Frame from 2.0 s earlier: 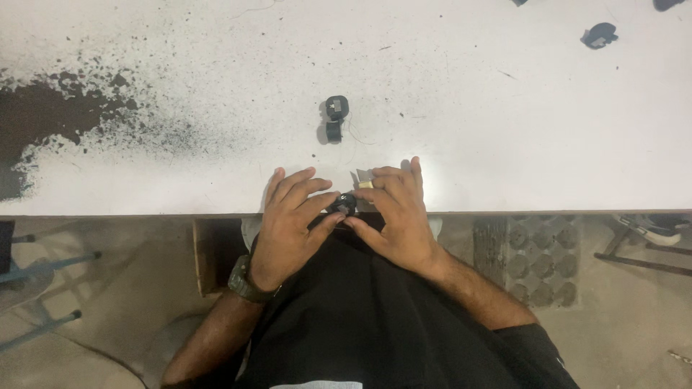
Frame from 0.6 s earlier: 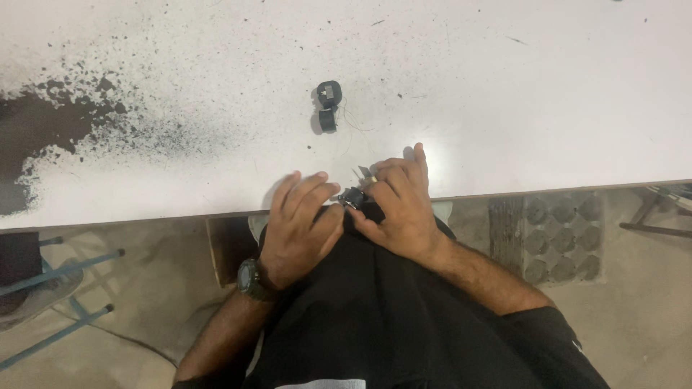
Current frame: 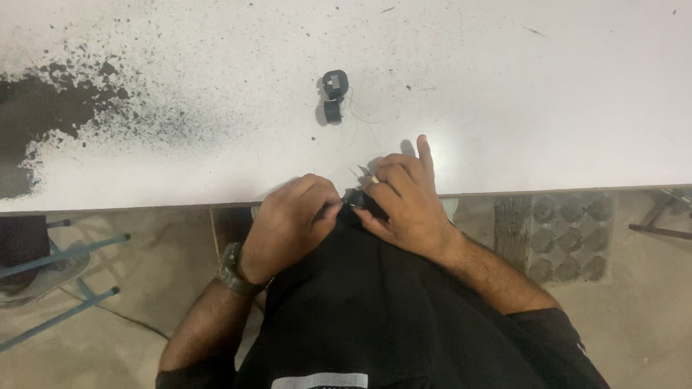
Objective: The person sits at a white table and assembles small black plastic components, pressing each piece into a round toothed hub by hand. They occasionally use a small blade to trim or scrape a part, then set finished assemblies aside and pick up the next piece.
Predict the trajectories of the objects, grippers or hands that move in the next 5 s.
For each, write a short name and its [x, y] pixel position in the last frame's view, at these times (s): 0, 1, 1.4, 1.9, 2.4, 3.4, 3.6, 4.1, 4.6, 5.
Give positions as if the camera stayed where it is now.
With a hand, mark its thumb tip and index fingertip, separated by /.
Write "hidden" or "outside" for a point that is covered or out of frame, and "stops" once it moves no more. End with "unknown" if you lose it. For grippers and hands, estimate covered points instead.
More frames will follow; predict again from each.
black plastic bobbin part: [354, 199] [363, 190] [369, 189] [370, 180] [373, 184] [444, 71] stops
black plastic bobbin part: [332, 111] [332, 111] [332, 111] [332, 111] [332, 111] [339, 161] [340, 175] [358, 181] [363, 179] [365, 180]
small blade with yellowish handle: [371, 176] [380, 167] [378, 166] [409, 165] [392, 208] [418, 159] [383, 149] [376, 157] [397, 160] [379, 202]
left hand: [338, 208]/[333, 202] [343, 203]/[342, 193] [352, 199]/[355, 187] [355, 192]/[346, 190] [365, 192]/[354, 191] [335, 171]/[336, 146] [332, 185]/[332, 163] [347, 209]/[360, 177] [355, 197]/[351, 183] [353, 198]/[351, 189]
right hand: [361, 214]/[367, 191] [364, 205]/[373, 180] [367, 204]/[371, 176] [393, 192]/[394, 178] [389, 206]/[389, 198] [420, 177]/[411, 170] [372, 193]/[370, 162] [366, 196]/[373, 168] [378, 196]/[384, 173] [377, 205]/[381, 196]

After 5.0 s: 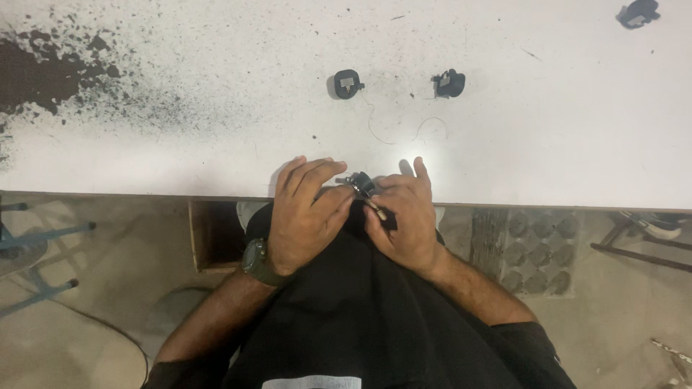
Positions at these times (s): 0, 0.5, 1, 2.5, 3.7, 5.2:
small blade with yellowish handle: [373, 206] [373, 209] [370, 202] [394, 171] [371, 168] [382, 211]
left hand: [348, 200]/[347, 191] [352, 201]/[354, 197] [348, 196]/[347, 190] [337, 191]/[332, 168] [336, 192]/[332, 192] [354, 199]/[345, 197]
right hand: [371, 209]/[376, 201] [368, 208]/[373, 200] [366, 211]/[371, 210] [382, 191]/[383, 180] [358, 205]/[364, 181] [375, 207]/[375, 200]

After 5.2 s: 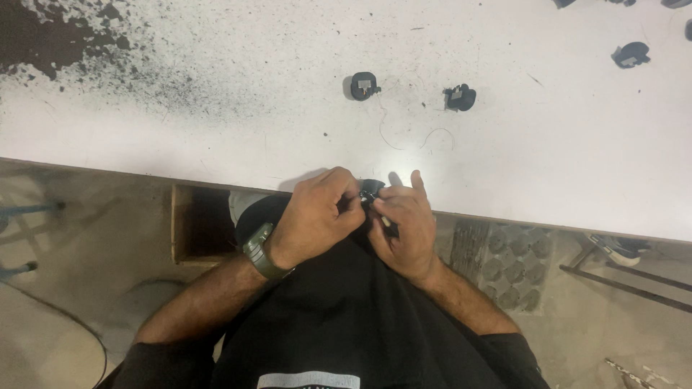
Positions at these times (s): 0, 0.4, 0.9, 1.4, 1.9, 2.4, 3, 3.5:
black plastic bobbin part: [371, 191] [437, 136] [492, 112] stops
black plastic bobbin part: [363, 85] [365, 86] [374, 162] [379, 179] [376, 179] [376, 179] [375, 182] [371, 183]
small blade with yellowish handle: [382, 216] [447, 168] [403, 158] [393, 165] [416, 185] [385, 206] [382, 211] [379, 214]
left hand: [356, 201]/[348, 198] [347, 128]/[353, 84] [377, 176]/[369, 150] [361, 190]/[371, 173] [361, 197]/[356, 183] [360, 196]/[361, 190] [359, 193]/[358, 188] [356, 193]/[355, 189]
right hand: [374, 211]/[377, 205] [440, 170]/[447, 161] [374, 200]/[391, 165] [369, 195]/[385, 173] [386, 200]/[394, 184] [378, 203]/[385, 195] [375, 208]/[382, 200] [376, 207]/[378, 206]

